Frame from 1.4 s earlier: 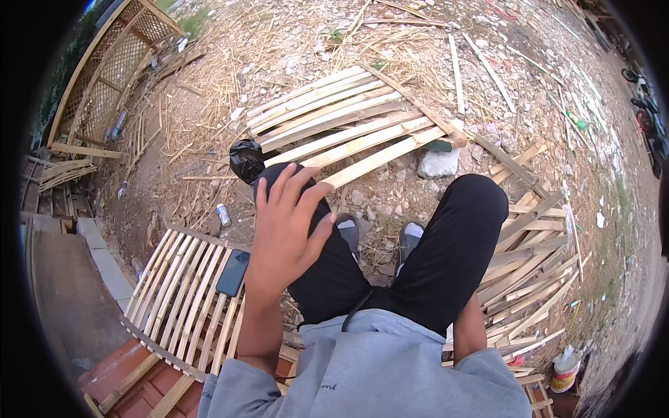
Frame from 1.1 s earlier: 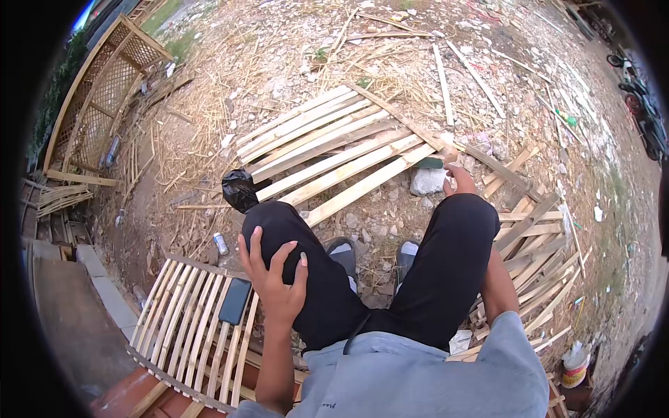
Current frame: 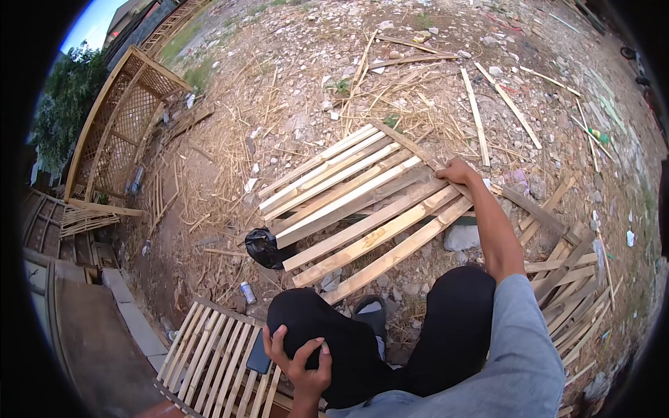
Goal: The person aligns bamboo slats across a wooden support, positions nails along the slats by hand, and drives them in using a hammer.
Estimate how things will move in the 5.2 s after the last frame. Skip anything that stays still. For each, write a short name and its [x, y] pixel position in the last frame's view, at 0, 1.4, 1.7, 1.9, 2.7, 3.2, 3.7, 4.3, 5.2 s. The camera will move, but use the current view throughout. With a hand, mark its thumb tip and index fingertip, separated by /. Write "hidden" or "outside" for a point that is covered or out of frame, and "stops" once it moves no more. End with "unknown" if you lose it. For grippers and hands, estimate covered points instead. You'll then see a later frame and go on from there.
bamboo slat panel with one crosspiece: [355, 204] [262, 166] [189, 104] [229, 115] [378, 99] [391, 100] [396, 110] [391, 135] [415, 193]
thick wooden plank with green edge: [376, 201] [376, 201] [376, 201] [376, 201] [378, 196] [380, 199] [376, 219] [381, 221] [387, 227]
left hand: [322, 349]/[320, 344] [317, 352]/[315, 345] [318, 352]/[316, 344] [316, 355]/[315, 348] [340, 212]/[336, 171] [342, 215]/[351, 175] [348, 245]/[351, 204] [354, 250]/[344, 204] [306, 219]/[315, 217]
right hand: [436, 176]/[447, 175] [288, 63]/[309, 7] unknown

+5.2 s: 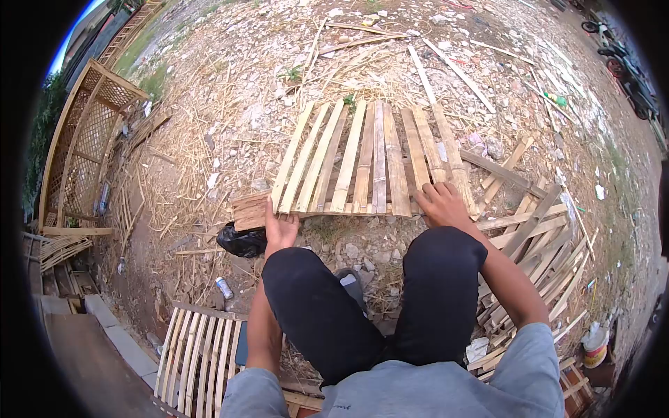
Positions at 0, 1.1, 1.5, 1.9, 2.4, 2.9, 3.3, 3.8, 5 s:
bamboo slat panel with one crosspiece: [371, 159] [311, 183] [316, 178] [315, 175] [317, 171] [318, 169] [317, 176] stops
hammer with wooden handle: [447, 236] [447, 236] [447, 236] [447, 236] [447, 236] [447, 236] [447, 236] [446, 244] [449, 185]
left hand: [269, 199]/[278, 197] [271, 276]/[274, 263] [301, 286]/[306, 279] [292, 297]/[296, 296] [336, 183]/[338, 162] [386, 209]/[398, 158] stops
right hand: [429, 208]/[420, 194] [390, 185]/[373, 178] [390, 219]/[387, 181] [392, 221]/[388, 181] [396, 220]/[389, 183] [400, 222]/[395, 189] [439, 294]/[453, 274] [439, 271]/[445, 269] [453, 205]/[450, 201]

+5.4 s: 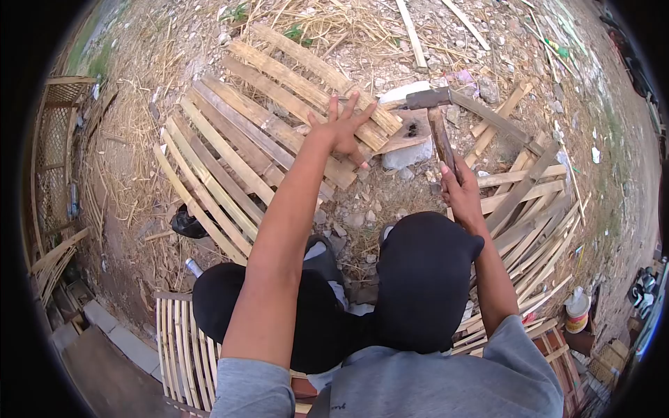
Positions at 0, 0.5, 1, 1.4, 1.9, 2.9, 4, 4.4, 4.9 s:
hammer with wooden handle: [439, 134] [445, 131] [433, 115] [419, 154] hidden hidden hidden hidden hidden
right hand: [439, 170]/[442, 156] [444, 170]/[457, 142] [451, 158]/[458, 125] [436, 182]/[441, 160] [440, 245]/[447, 233] [501, 272]/[501, 262] [478, 319]/[489, 306] [477, 314]/[487, 299] [478, 312]/[489, 296]

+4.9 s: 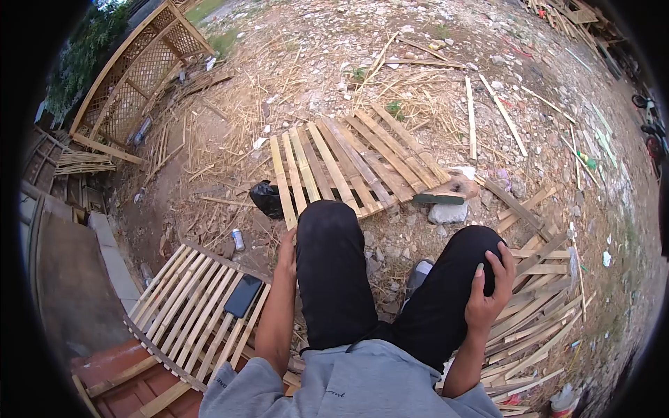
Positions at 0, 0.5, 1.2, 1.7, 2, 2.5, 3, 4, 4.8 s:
bamboo slat panel with one crosspiece: [350, 165] [351, 165] [338, 141] [331, 111] [323, 97] [308, 102] [325, 103] [380, 117] [402, 74]
left hand: [296, 226]/[306, 227] [296, 227]/[306, 226] [277, 152]/[282, 149] [283, 94]/[288, 97] [265, 67]/[271, 73] [201, 80]/[217, 81] [195, 79]/[207, 86] [218, 181]/[223, 176] [327, 175]/[322, 165]
right hand: [480, 271]/[488, 254] [476, 269]/[485, 251] [374, 186]/[371, 160] [371, 152]/[366, 140] [371, 139]/[371, 120] [366, 131]/[368, 103] [400, 147]/[416, 133] [404, 22]/outside outside

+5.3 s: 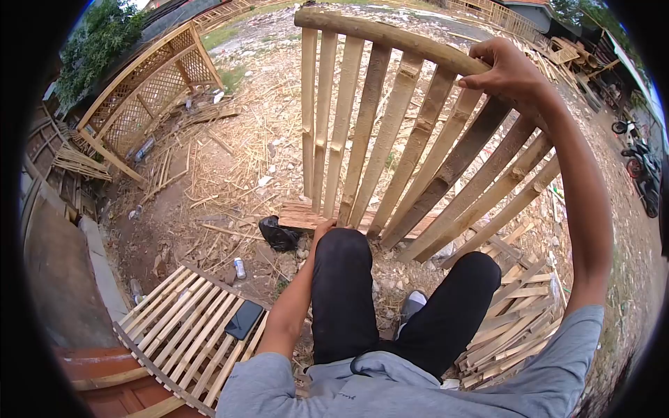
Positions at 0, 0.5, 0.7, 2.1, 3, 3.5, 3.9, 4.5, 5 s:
bamboo slat panel with one crosspiece: [408, 146] [416, 168] [409, 169] [376, 194] [380, 204] stops
left hand: [351, 228]/[350, 223] [317, 238]/[330, 239] [309, 237]/[325, 238] [322, 260]/[330, 265] [335, 243]/[342, 248] [370, 242]/[377, 245] [368, 242]/[375, 243] [368, 239]/[371, 244] [364, 238]/[368, 244]
right hand: [461, 83]/[474, 77] [459, 106]/[467, 100] [451, 111]/[458, 106] [386, 139]/[395, 134] [440, 245]/[438, 246] [414, 253]/[405, 252] [414, 246]/[407, 242] [407, 246]/[406, 240] [413, 247]/[413, 243]

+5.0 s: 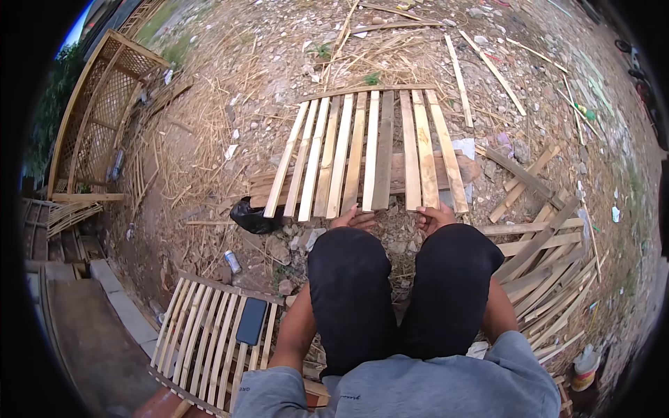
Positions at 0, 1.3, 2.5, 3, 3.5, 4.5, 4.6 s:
bamboo slat panel with one crosspiece: [365, 153] [361, 153] [365, 147] [366, 147] [395, 150] stops
left hand: [354, 205]/[362, 207] [275, 173]/[270, 183] [291, 177]/[286, 187] [299, 181]/[288, 180] [252, 207]/[243, 200] [290, 201]/[285, 171] [287, 200]/[280, 172]
right hand: [420, 208]/[420, 200] [457, 174]/[450, 182] [459, 160]/[468, 162] [460, 181]/[472, 163] [528, 289]/[536, 283] [524, 274]/[524, 282] [525, 274]/[523, 281]

